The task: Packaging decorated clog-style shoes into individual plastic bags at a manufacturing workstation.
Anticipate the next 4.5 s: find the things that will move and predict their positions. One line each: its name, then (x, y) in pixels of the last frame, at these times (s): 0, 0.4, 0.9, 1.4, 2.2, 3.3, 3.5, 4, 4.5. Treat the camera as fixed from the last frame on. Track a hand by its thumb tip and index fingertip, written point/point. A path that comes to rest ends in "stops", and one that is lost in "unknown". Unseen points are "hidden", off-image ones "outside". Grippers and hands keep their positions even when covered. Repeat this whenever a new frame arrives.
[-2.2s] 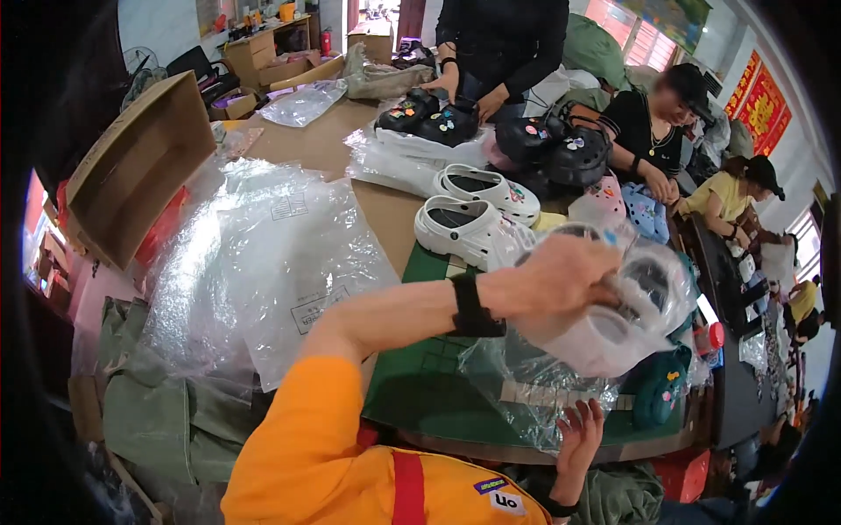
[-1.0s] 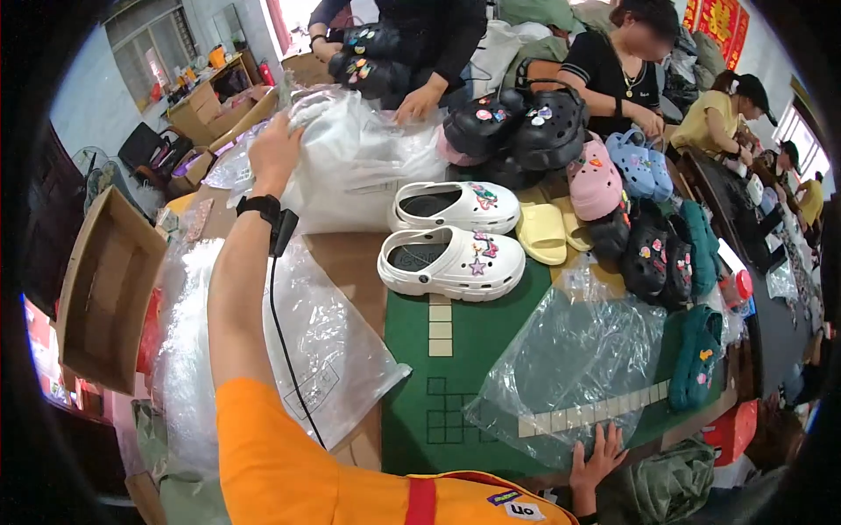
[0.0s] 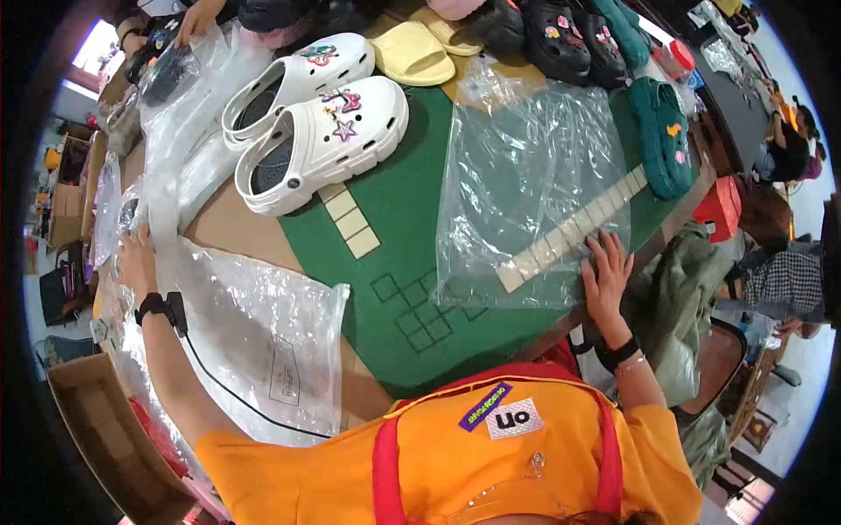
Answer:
bagged pair of white clogs: (138, 213) (131, 254) stops
frosted zip bag with slipper print: hidden (160, 135) (160, 135) (160, 135) (170, 120) hidden (173, 80) (504, 204) (523, 221)
left hand: (144, 227)/(131, 238) (164, 205)/(160, 198) (228, 146)/(216, 120) (176, 131)/(174, 124) (235, 170)/(218, 136) (145, 147)/(78, 172) (253, 122)/(208, 71) (597, 315)/(599, 287) (501, 348)/(544, 304)

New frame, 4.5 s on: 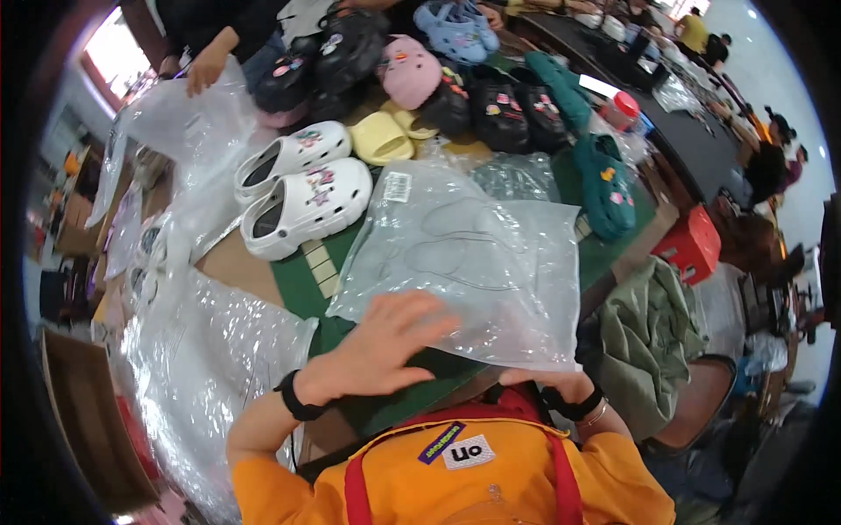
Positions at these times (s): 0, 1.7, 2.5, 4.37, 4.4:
frosted zip bag with slipper print: (463, 269) (513, 253) (480, 252) (463, 230) (465, 230)
frosted zip bag with barcode label: (191, 125) (317, 228) (314, 353) (309, 341) (309, 341)
left hand: (429, 367)/(456, 322) (222, 255)/(234, 223) (256, 403)/(251, 387) (394, 322)/(426, 301) (395, 321)/(425, 301)
right hand: (497, 366)/(504, 304) (550, 324)/(576, 288) (562, 294)/(583, 257) (536, 314)/(529, 294) (535, 316)/(528, 296)

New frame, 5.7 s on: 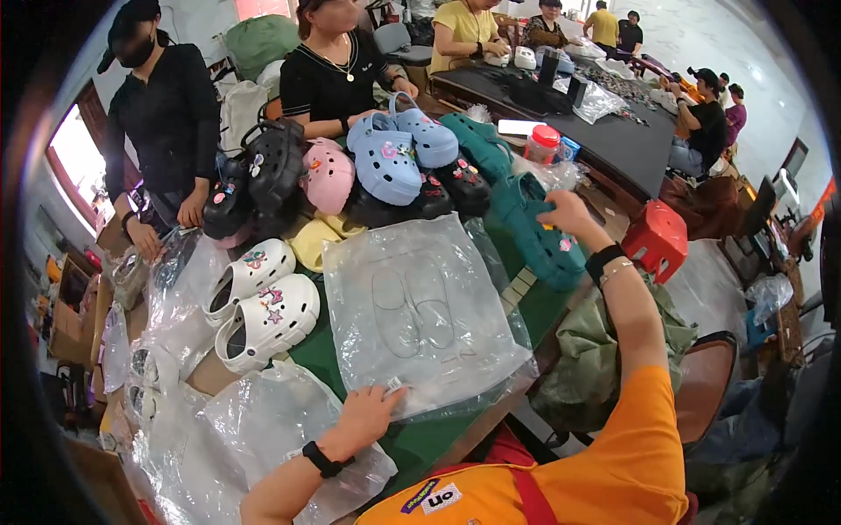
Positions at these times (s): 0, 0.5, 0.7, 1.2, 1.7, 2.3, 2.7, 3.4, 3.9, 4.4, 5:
frosted zip bag with slipper print: (420, 315) (419, 313) (436, 339) (436, 339) (436, 339) (436, 339) (436, 339) (436, 339) (436, 339) (436, 339) (424, 324)
teal clog with yellow charm: (539, 232) (503, 210) (400, 276) (380, 298) (383, 297) (388, 297) (383, 343) (372, 376) (369, 371) (361, 369) (244, 390)
teal clog with basketball charm: (478, 146) (492, 173) (501, 190) (528, 227) (516, 208) (528, 183) (467, 277) (430, 342) (429, 345) (422, 343) (288, 366)
left hand: (387, 413)/(403, 389) (383, 421)/(399, 392) (382, 410)/(362, 347) (326, 329)/(331, 327) (329, 321)/(342, 325) (330, 304)/(322, 302) (307, 291)/(322, 292) (402, 406)/(404, 390) (411, 353)/(398, 367) (392, 354)/(374, 366) (247, 398)/(250, 387)
right hand: (540, 220)/(547, 204) (550, 157)/(543, 160) (420, 269)/(411, 254) (519, 233)/(523, 218) (526, 216)/(522, 223) (531, 185)/(530, 190) (470, 270)/(493, 272) (501, 335)/(496, 311) (473, 383)/(472, 355) (492, 376)/(491, 346) (483, 405)/(475, 395)

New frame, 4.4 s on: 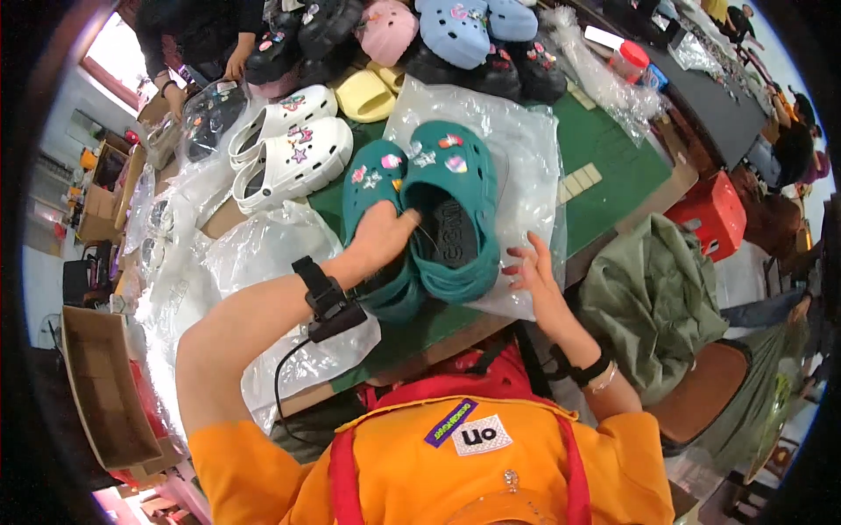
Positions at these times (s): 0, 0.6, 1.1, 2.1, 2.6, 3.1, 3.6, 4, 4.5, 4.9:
frosted zip bag with slipper print: (499, 164) (461, 193) (469, 176) (437, 154) (453, 159) (455, 170) (465, 168) (474, 167) (470, 197) (467, 179)
teal clog with yellow charm: (378, 226) (246, 231) (250, 244) (392, 254) (341, 249) (359, 244) (379, 239) (381, 241) (429, 118) (413, 125)
teal clog with basketball charm: (451, 210) (297, 208) (313, 259) (418, 349) (395, 303) (434, 259) (453, 248) (461, 255) (573, 122) (515, 118)
left hand: (415, 215)/(394, 226) (244, 238)/(252, 227) (250, 280)/(257, 257) (372, 313)/(370, 298) (354, 276)/(338, 273) (401, 247)/(381, 255) (337, 198)/(340, 171) (354, 214)/(359, 198) (323, 126)/(332, 120) (337, 102)/(348, 90)
right hand: (517, 268)/(526, 236) (498, 300)/(493, 285) (513, 261)/(497, 245) (478, 233)/(480, 180) (502, 274)/(471, 232) (475, 281)/(446, 251) (508, 282)/(518, 240) (495, 287)/(505, 265) (611, 160)/(599, 153) (583, 126)/(572, 111)

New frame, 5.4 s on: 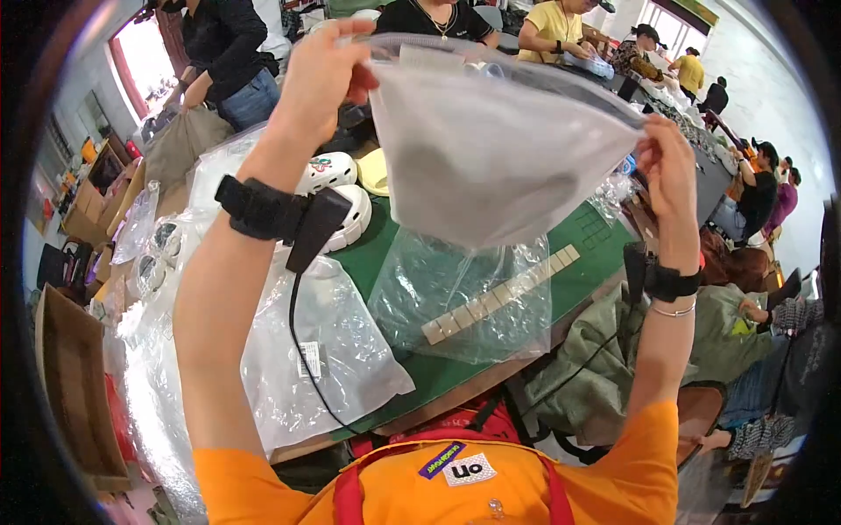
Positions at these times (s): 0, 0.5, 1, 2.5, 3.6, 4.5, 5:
frosted zip bag with slipper print: (493, 144) (475, 182) (473, 183) (465, 194) (487, 181) (451, 271) (457, 263)
teal clog with yellow charm: (440, 151) (432, 185) (429, 182) (419, 208) (453, 155) (431, 245) (432, 238)
teal clog with basketball charm: (526, 171) (514, 187) (509, 187) (501, 206) (513, 165) (488, 266) (491, 254)
left hand: (364, 44)/(378, 31) (359, 78)/(375, 74) (354, 102)/(362, 93) (445, 131)/(440, 127) (360, 137)/(371, 144) (414, 251)/(391, 247) (410, 265)/(411, 248)
right hand: (651, 125)/(640, 116) (616, 137)/(603, 130) (609, 142)/(603, 138) (604, 158)/(599, 157) (639, 215)/(629, 226) (513, 290)/(501, 296) (505, 300)/(508, 292)

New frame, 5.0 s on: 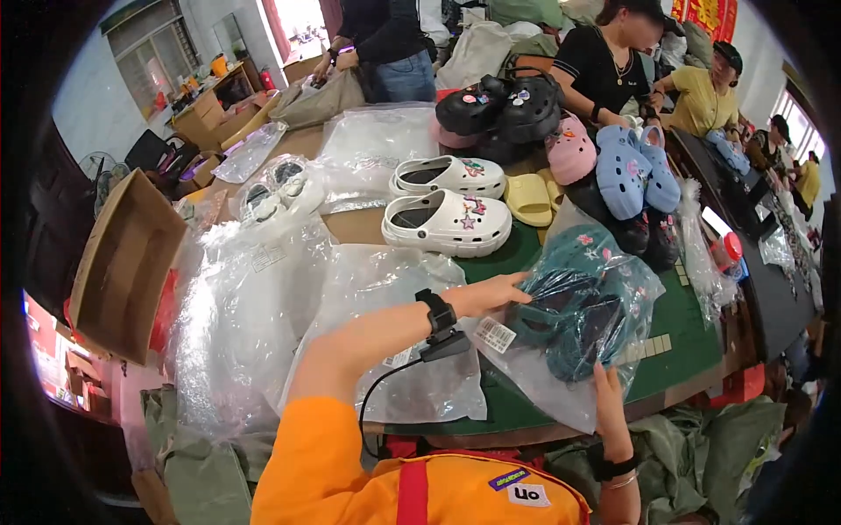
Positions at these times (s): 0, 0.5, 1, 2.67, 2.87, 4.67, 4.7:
frosted zip bag with slipper print: (572, 315) (600, 301) (584, 300) (277, 156) (254, 171) (307, 150) (307, 150)
teal clog with yellow charm: (559, 282) (593, 267) (560, 264) (262, 149) (242, 162) (301, 140) (301, 140)
teal clog with basketball charm: (605, 319) (630, 317) (616, 296) (293, 149) (271, 165) (321, 144) (321, 144)
left hand: (531, 301)/(535, 283) (531, 297)/(528, 259) (452, 284)/(472, 289) (230, 191)/(216, 169) (253, 189)/(258, 180) (497, 314)/(507, 296) (517, 341)/(528, 322)
right hand: (598, 367)/(601, 359) (593, 374)/(604, 363) (596, 418)/(599, 364) (544, 397)/(569, 378) (546, 398)/(570, 383) (565, 387)/(567, 385) (563, 385)/(565, 384)

